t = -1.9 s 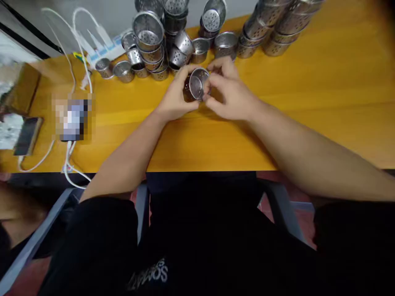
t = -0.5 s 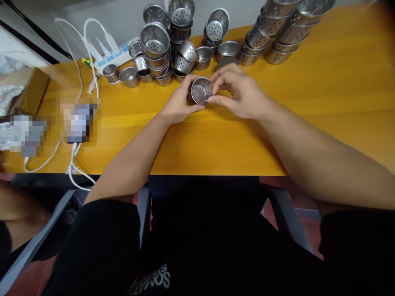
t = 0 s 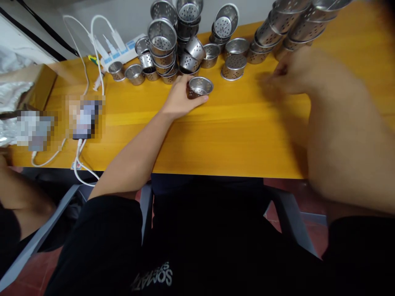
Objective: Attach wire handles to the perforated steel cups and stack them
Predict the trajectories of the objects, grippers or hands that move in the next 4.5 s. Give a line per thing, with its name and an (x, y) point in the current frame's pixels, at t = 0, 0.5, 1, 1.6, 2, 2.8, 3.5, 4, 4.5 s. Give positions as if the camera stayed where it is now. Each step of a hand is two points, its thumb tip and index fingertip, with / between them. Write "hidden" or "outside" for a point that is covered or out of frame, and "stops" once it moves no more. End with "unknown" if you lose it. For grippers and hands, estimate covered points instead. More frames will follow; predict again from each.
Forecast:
perforated steel cup: (199, 88) (200, 92) (201, 91) (202, 93) (202, 93) (202, 93) (202, 93) (202, 93) (201, 100)
perforated steel cup: (233, 69) (233, 69) (235, 70) (231, 70) (213, 77) (212, 82) (210, 81) (200, 77) (201, 86)
curved wire handle: (250, 91) (287, 98) stops
curved wire handle: hidden hidden hidden hidden hidden (224, 78) (224, 79) (224, 90) hidden
left hand: (206, 100)/(197, 81) (205, 100)/(198, 78) (206, 106)/(200, 75) (214, 106)/(210, 66) (211, 100)/(213, 59) (218, 100)/(210, 73) (212, 101)/(212, 70) (206, 94)/(200, 58) (207, 101)/(201, 74)
right hand: (267, 84)/(275, 81) (267, 66)/(263, 63) (233, 83)/(236, 68) (215, 92)/(231, 60) (206, 99)/(203, 70) (216, 88)/(212, 80) (215, 100)/(215, 100) (218, 93)/(215, 90) (253, 92)/(260, 92)

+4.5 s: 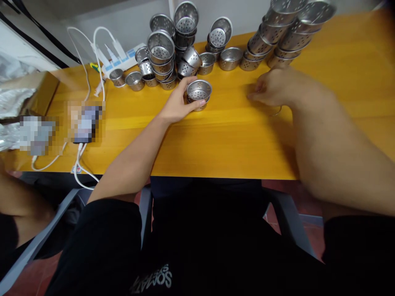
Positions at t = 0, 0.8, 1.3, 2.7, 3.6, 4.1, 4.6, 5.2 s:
perforated steel cup: (199, 105) (200, 106) (203, 119) (203, 119) (203, 119) (203, 119) (197, 115) (196, 110)
perforated steel cup: (199, 92) (199, 95) (203, 109) (203, 109) (203, 109) (203, 109) (197, 109) (196, 103)
perforated steel cup: (230, 58) (230, 58) (226, 68) (201, 76) (197, 74) (204, 96) (196, 96) (196, 89)
left hand: (205, 105)/(198, 80) (209, 106)/(201, 81) (193, 82)/(200, 85) (203, 97)/(208, 58) (200, 95)/(200, 54) (206, 117)/(206, 85) (198, 113)/(199, 87) (202, 105)/(197, 82)
right hand: (249, 97)/(255, 97) (225, 88)/(233, 59) (229, 79)/(230, 71) (198, 85)/(212, 89) unknown

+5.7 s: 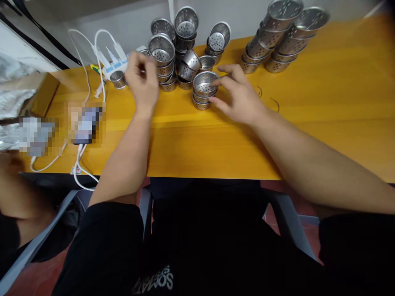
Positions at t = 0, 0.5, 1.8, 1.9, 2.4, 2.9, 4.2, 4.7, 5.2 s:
perforated steel cup: (206, 84) (212, 80) hidden hidden hidden (198, 91) stops
perforated steel cup: hidden hidden (198, 87) (198, 87) (199, 88) (186, 68) (198, 78) stops
right hand: (203, 104)/(199, 84) (206, 96)/(204, 79) (200, 107)/(201, 97) (202, 105)/(206, 98) (210, 103)/(216, 98) (219, 97)/(231, 95) (203, 111)/(201, 66) (205, 105)/(205, 64) (206, 101)/(208, 57)

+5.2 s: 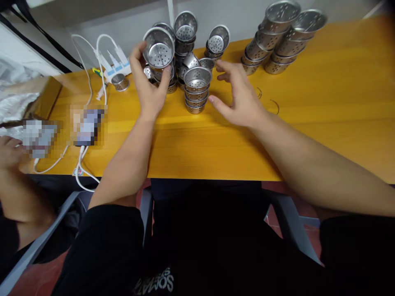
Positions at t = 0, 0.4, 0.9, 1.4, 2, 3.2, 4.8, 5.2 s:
perforated steel cup: (196, 109) (196, 109) (196, 109) (196, 109) (196, 109) (196, 109) hidden (120, 105)
perforated steel cup: (196, 103) (196, 103) (196, 103) (196, 103) (196, 103) (196, 103) hidden (114, 100)
perforated steel cup: (196, 95) (196, 95) (196, 95) (196, 95) (196, 95) (196, 95) hidden (109, 95)
perforated steel cup: (197, 81) (197, 81) (197, 81) (197, 81) (197, 81) (197, 81) hidden (103, 89)
perforated steel cup: (158, 49) (202, 73) (203, 79) (202, 82) (201, 84) (185, 65) hidden (94, 80)
left hand: (164, 75)/(143, 48) (204, 100)/(198, 55) (205, 103)/(205, 61) (204, 104)/(207, 62) (205, 105)/(209, 69) (190, 80)/(179, 44) unknown
right hand: (205, 103)/(207, 60) (199, 112)/(192, 76) (202, 110)/(193, 91) (202, 110)/(198, 92) (207, 109)/(208, 98) (199, 108)/(197, 72) (201, 111)/(196, 80) (202, 109)/(197, 81)

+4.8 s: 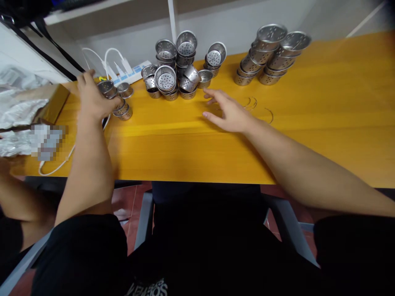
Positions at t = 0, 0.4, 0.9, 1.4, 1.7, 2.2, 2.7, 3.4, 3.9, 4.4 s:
small perforated steel cup: (125, 90) (125, 90) hidden hidden hidden hidden hidden (181, 93) (189, 97) (187, 101)
perforated steel cup: (165, 78) (165, 78) (165, 78) (165, 78) (170, 82) (179, 84) (196, 81) (212, 72) stops
stack of perforated steel cups: (170, 94) (170, 94) (170, 94) (170, 94) (176, 96) (190, 99) (206, 93) (215, 90) stops
crooked pile of perforated steel cups: (189, 81) (189, 81) (189, 81) (189, 81) (196, 82) (205, 81) (224, 82) (238, 75) stops
tall stack of perforated steel cups: (186, 49) (186, 49) (186, 49) (186, 49) (186, 49) (196, 59) (188, 65) stops
right hand: (201, 118)/(197, 89) (202, 116)/(198, 90) (200, 119)/(196, 98) (201, 119)/(198, 99) (201, 119)/(196, 100) (197, 125)/(185, 103) (194, 127)/(187, 102) (201, 118)/(199, 94) (202, 118)/(198, 96) (215, 114)/(221, 111)

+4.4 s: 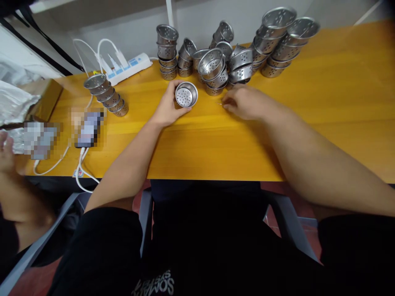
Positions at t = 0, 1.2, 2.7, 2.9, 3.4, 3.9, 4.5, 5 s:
small perforated steel cup: (186, 95) (194, 104) (146, 99) stops
perforated steel cup: (211, 64) (211, 64) (211, 64) (211, 64) (216, 66) (193, 90) (198, 99) (193, 98)
left hand: (193, 110)/(185, 85) (203, 120)/(202, 94) (173, 101)/(160, 75) (185, 110)/(177, 78) (193, 114)/(187, 83) (200, 110)/(195, 71) (198, 115)/(204, 85) (199, 114)/(198, 85)
right hand: (215, 109)/(221, 106) (196, 114)/(193, 105) (217, 108)/(224, 107) (216, 94)/(217, 83) (219, 73)/(208, 70) (192, 108)/(189, 98) (189, 115)/(187, 98) (190, 114)/(186, 91)

